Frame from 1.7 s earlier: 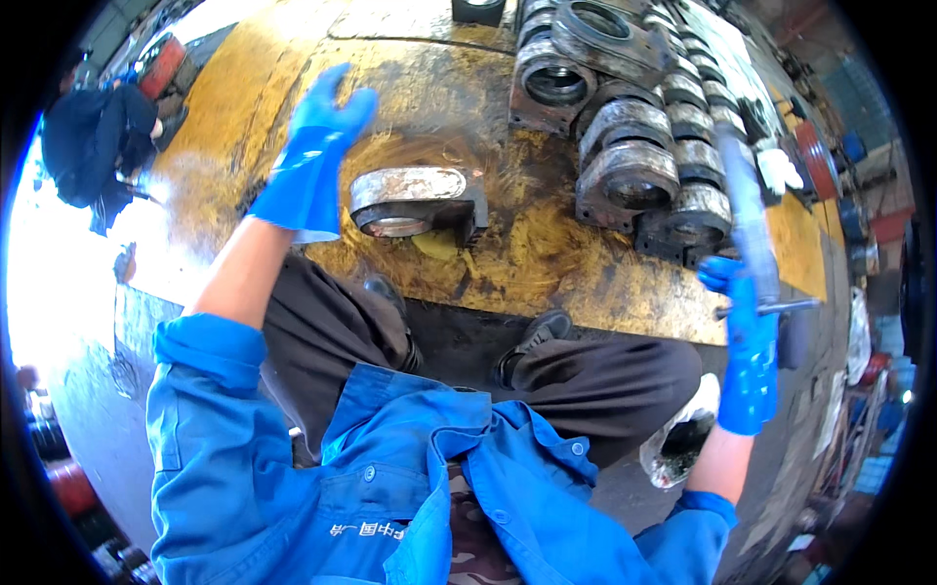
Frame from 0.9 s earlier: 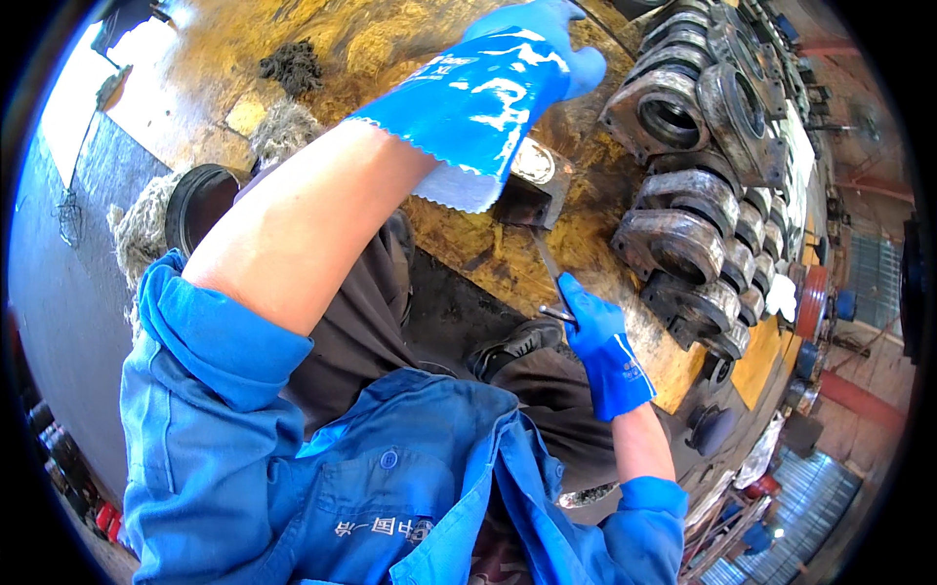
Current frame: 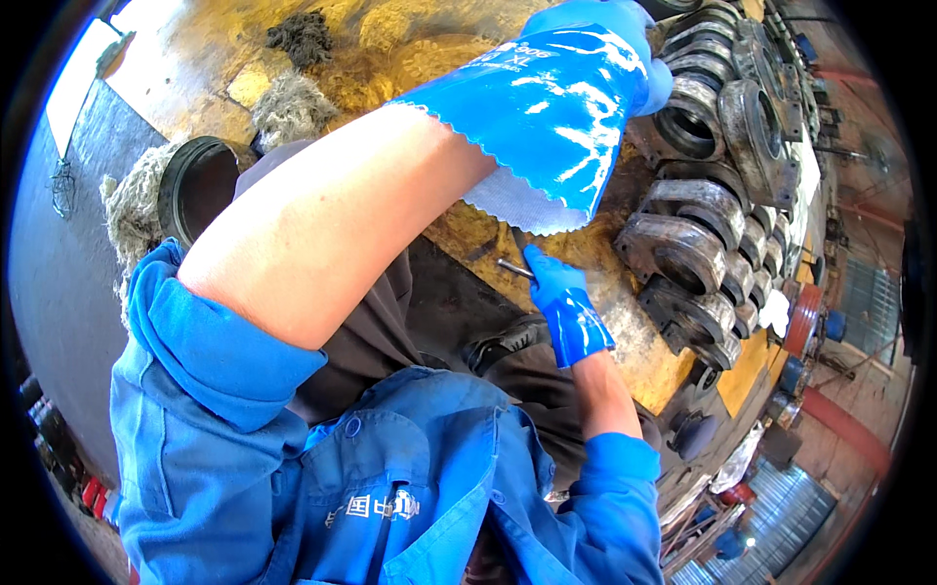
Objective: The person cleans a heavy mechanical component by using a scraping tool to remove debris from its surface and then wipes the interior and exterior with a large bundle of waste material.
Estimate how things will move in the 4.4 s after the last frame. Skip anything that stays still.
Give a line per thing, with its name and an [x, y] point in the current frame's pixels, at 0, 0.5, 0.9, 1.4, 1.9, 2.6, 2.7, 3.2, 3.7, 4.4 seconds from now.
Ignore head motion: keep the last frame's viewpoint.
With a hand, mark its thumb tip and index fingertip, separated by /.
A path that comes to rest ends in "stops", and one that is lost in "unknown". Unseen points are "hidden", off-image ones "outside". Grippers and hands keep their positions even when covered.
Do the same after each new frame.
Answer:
flat metal scraper with T-handle: [523, 249] [538, 259] [555, 274] [540, 259] [621, 299] [555, 252] [551, 247] [534, 237] [524, 223] [541, 218]
left hand: [665, 62]/[636, 17] [660, 75]/[635, 30] [653, 86]/[627, 58] [658, 94]/[631, 51] [578, 72]/[562, 29] [541, 124]/[547, 110] stops
right hand: [536, 284]/[532, 255] [539, 291]/[537, 268] [566, 328]/[565, 281] [555, 305]/[549, 273] [621, 329]/[626, 310] [546, 280]/[555, 261] [543, 274]/[545, 256] [524, 262]/[513, 248] [511, 250]/[505, 241] [523, 254]/[524, 245]

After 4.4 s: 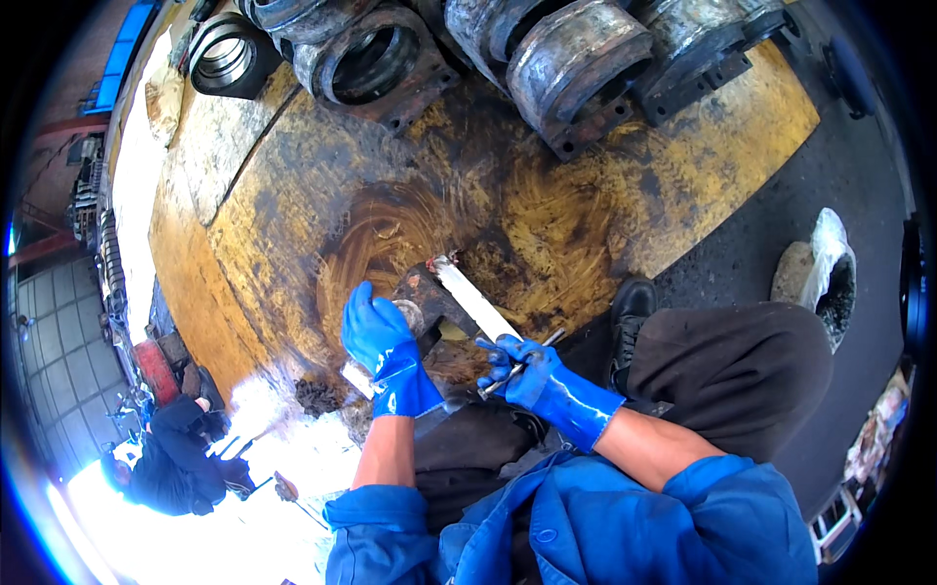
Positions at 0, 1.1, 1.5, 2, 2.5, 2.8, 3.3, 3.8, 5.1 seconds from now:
flat metal scraper with T-handle: [479, 309] [504, 302] [492, 291] [490, 293] [489, 294] [478, 292] [511, 261] [540, 267] hidden
right hand: [508, 346]/[499, 343] [521, 323]/[512, 329] [509, 311]/[501, 315] [512, 316]/[509, 320] [514, 318]/[516, 324] [507, 320]/[509, 326] [531, 287]/[533, 292] [556, 287]/[548, 295] unknown

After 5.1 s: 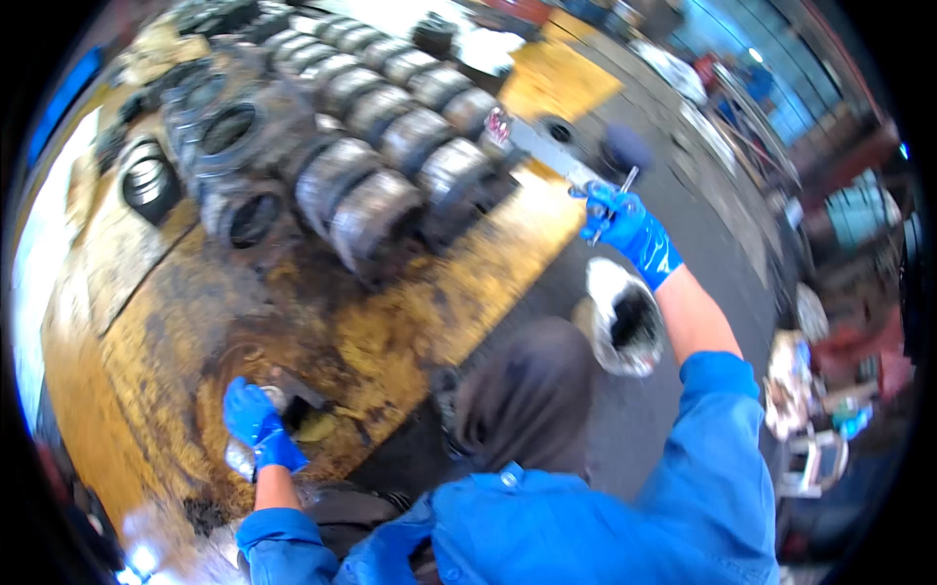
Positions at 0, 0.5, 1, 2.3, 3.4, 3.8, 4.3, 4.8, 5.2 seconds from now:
flat metal scraper with T-handle: [556, 156] [657, 357] [614, 384] [352, 309] [355, 397] [356, 397] [329, 388] [349, 395] [357, 400]
right hand: [592, 190]/[577, 195] [633, 364]/[630, 368] [617, 416]/[621, 395] [371, 331]/[367, 319] [372, 404]/[362, 398] [372, 411]/[361, 401] [347, 404]/[355, 398] [353, 407]/[369, 400] [381, 407]/[364, 396]

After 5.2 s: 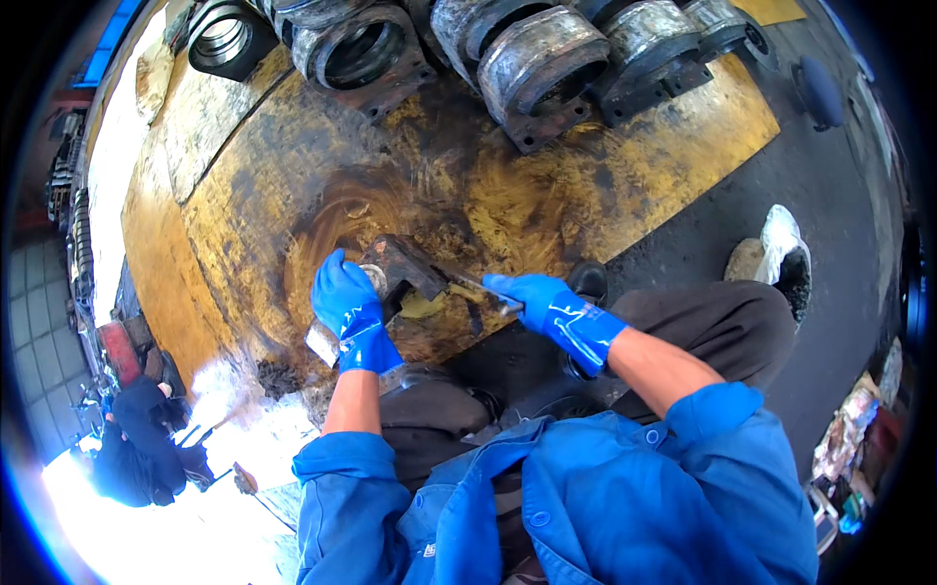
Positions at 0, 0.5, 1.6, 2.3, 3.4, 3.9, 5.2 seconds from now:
flat metal scraper with T-handle: [476, 287] [500, 306] [462, 297] [468, 286] [461, 272] [458, 262] [471, 285]
right hand: [503, 302]/[485, 283] [521, 322]/[507, 314] [486, 327]/[469, 321] [487, 313]/[479, 290] [489, 297]/[473, 277] [484, 283]/[468, 262] [503, 313]/[484, 291]

